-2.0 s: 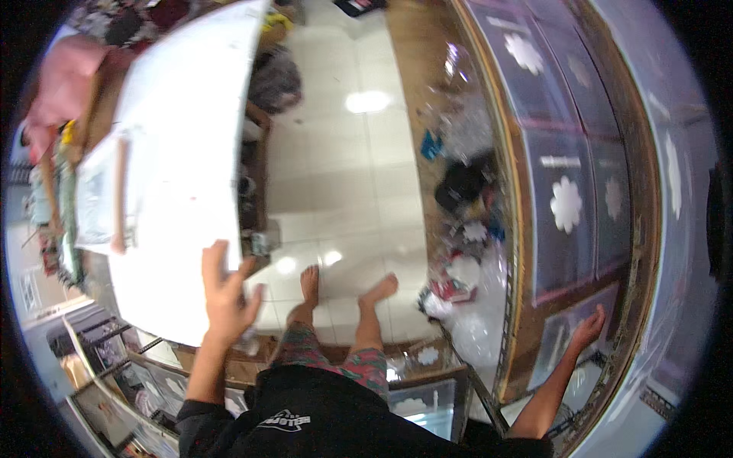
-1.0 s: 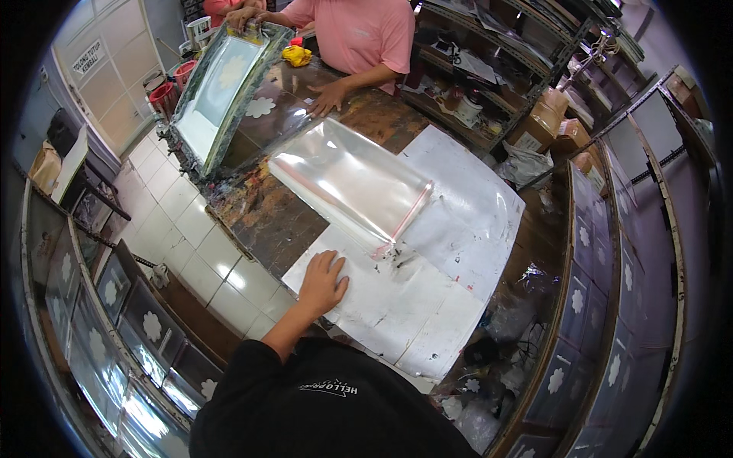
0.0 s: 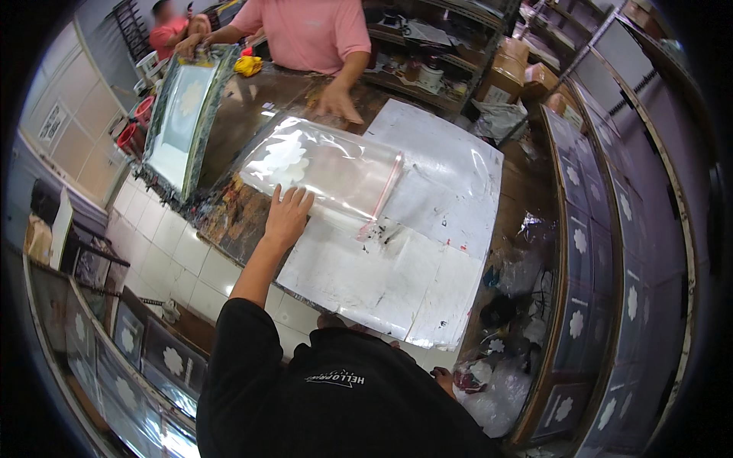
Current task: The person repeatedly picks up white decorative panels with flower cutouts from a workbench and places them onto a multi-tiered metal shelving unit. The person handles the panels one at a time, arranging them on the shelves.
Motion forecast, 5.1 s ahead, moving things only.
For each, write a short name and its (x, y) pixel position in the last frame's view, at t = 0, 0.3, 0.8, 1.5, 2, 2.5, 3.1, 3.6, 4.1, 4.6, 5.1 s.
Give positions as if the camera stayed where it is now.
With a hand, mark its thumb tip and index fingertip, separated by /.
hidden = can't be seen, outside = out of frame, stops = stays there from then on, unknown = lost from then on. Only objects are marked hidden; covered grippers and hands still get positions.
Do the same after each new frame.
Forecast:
clear plastic sheet with white flower print: (304, 166) (353, 193) (465, 277) (546, 382) hidden hidden hidden hidden hidden hidden hidden
left hand: (301, 213)/(309, 190) (354, 244)/(362, 225) (451, 346)/(472, 335) (507, 427)/(543, 414) (535, 399)/(554, 389) (476, 408)/(493, 407) (475, 407)/(487, 405) (469, 405)/(479, 403) (464, 407)/(474, 406) (460, 403)/(473, 399) (348, 289)/(355, 274)
right hand: (434, 370)/(434, 366) (466, 357)/(464, 356) (473, 322)/(492, 299) (567, 389)/(572, 370) unknown

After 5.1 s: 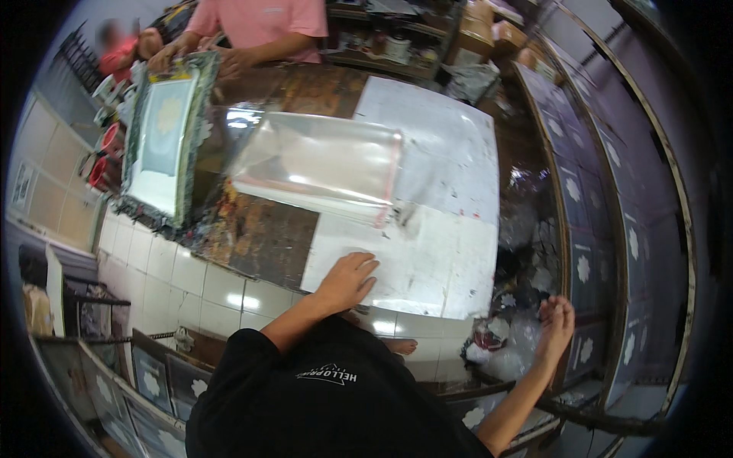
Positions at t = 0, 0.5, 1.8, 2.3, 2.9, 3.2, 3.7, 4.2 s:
clear plastic sheet with white flower print: hidden (202, 139) (368, 235) (537, 325) outside outside outside outside
left hand: (372, 280)/(376, 263) (333, 269)/(332, 247) (391, 315)/(405, 310) (444, 391)/(470, 383) (456, 390)/(472, 388) (454, 400)/(469, 400) (452, 395)/(464, 396) (451, 398)/(462, 397)
right hand: (560, 305)/(559, 297) (490, 305)/(489, 300) (418, 282)/(412, 268) (568, 340)/(580, 313) unknown

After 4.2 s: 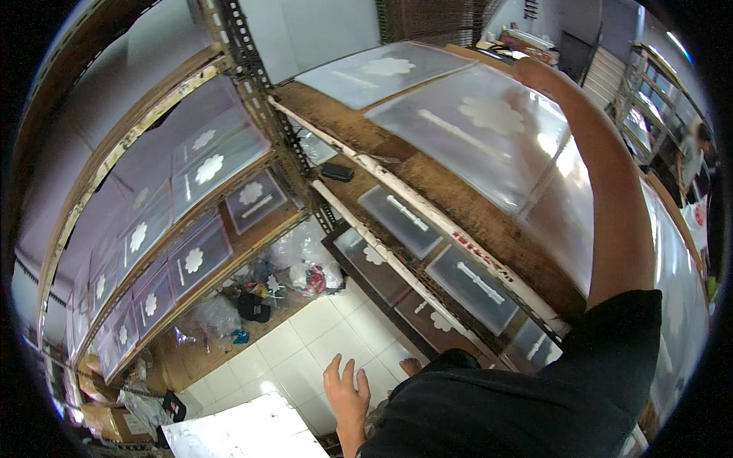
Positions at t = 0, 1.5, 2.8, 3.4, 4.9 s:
clear plastic sheet with white flower print: hidden hidden hidden outside (338, 455)
left hand: (360, 373)/(352, 363) outside outside outside outside
right hand: (521, 76)/(521, 75) outside (460, 403)/(456, 399) (429, 387)/(427, 384) (313, 449)/(271, 430)

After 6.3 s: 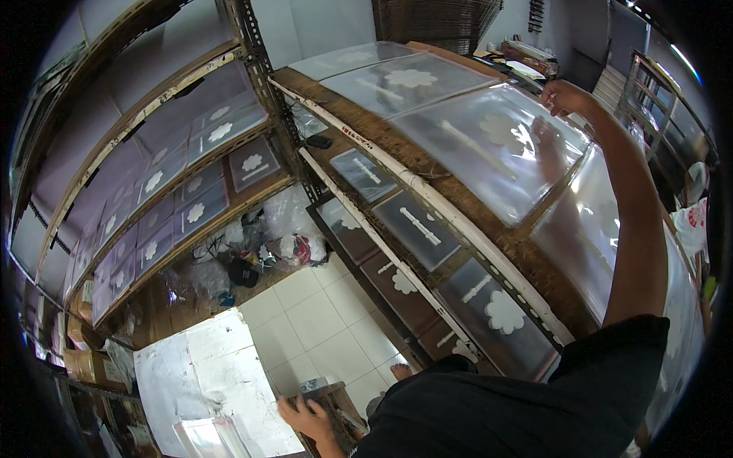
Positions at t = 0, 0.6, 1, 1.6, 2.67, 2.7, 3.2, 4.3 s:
clear plastic sheet with white flower print: hidden hidden hidden hidden hidden hidden outside (327, 382)
left hand: (310, 404)/(302, 399) (393, 404)/(391, 401) (391, 409)/(388, 407) (387, 440)/(384, 439) outside outside outside outside/(353, 455)
right hand: (553, 106)/(544, 102) (548, 106)/(543, 107) (543, 93)/(539, 93) (363, 44)/(350, 45) (443, 380)/(448, 380) (448, 379)/(453, 378) (419, 377)/(419, 375) (286, 379)/(274, 374)

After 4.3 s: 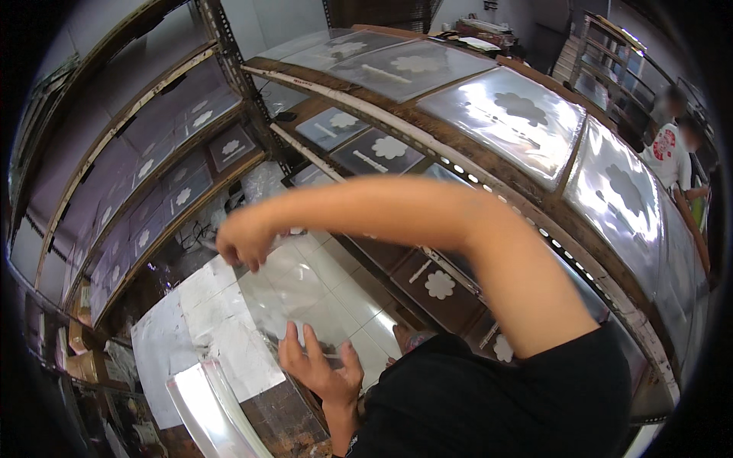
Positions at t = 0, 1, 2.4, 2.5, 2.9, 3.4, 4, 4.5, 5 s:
clear plastic sheet with white flower print: (295, 303) (496, 122) (498, 122) (497, 121) (509, 116) stops
left hand: (345, 342)/(305, 327) (375, 350)/(367, 345) (384, 370)/(377, 367) (385, 370)/(378, 367) (389, 371)/(382, 367) (376, 381)/(365, 376) (348, 423)/(319, 424) (305, 428)/(273, 431) (258, 423)/(250, 420)
right hand: (249, 263)/(240, 266) (541, 88)/(532, 83) (537, 79)/(532, 78) (539, 88)/(532, 88) (532, 75)/(529, 75) (339, 124)/(323, 128) (351, 363)/(352, 361) (447, 345)/(447, 345) (424, 356)/(423, 357)

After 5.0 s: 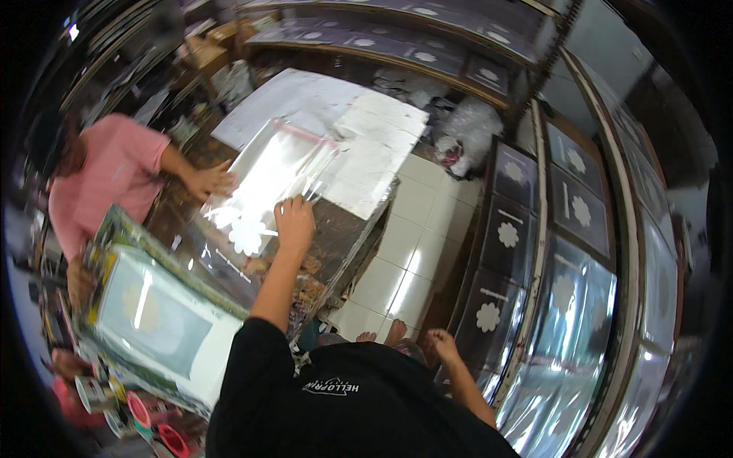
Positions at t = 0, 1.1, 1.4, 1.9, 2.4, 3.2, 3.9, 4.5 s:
clear plastic sheet with white flower print: (258, 215) (562, 289) (632, 359) (617, 402) (613, 406) (612, 399) (613, 402) hidden
left hand: (307, 211)/(305, 203) (469, 354)/(491, 337) (454, 321)/(465, 308) (396, 344)/(395, 337) (366, 350)/(362, 345) (368, 350)/(363, 346) (376, 342)/(374, 338) (414, 308)/(415, 299)
right hand: (428, 335)/(426, 335) (603, 238)/(593, 219) unknown

